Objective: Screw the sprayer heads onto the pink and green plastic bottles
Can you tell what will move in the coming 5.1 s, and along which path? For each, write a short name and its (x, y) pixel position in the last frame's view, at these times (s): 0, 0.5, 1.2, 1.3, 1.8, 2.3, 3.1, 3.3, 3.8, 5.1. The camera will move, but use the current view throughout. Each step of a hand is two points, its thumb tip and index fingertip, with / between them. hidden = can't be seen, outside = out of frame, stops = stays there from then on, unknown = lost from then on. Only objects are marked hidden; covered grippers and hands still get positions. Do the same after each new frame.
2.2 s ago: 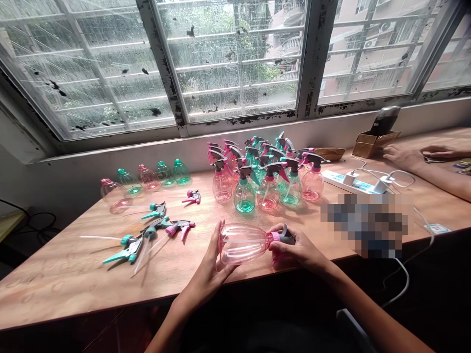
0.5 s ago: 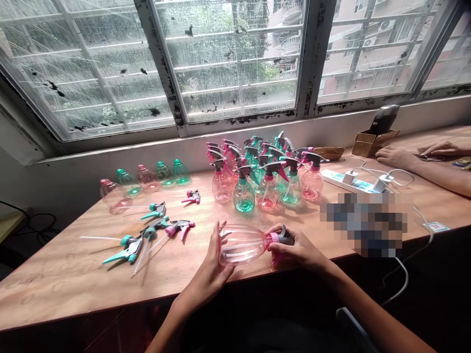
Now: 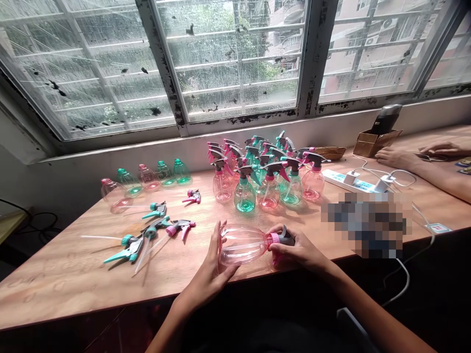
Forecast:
left hand: (237, 260)/(219, 221) (238, 263)/(220, 222) (238, 263)/(218, 222) (237, 263)/(220, 223) (240, 266)/(221, 222) (241, 267)/(222, 222) (239, 264)/(220, 223) (242, 270)/(220, 223) (241, 264)/(221, 222) (234, 264)/(221, 225)

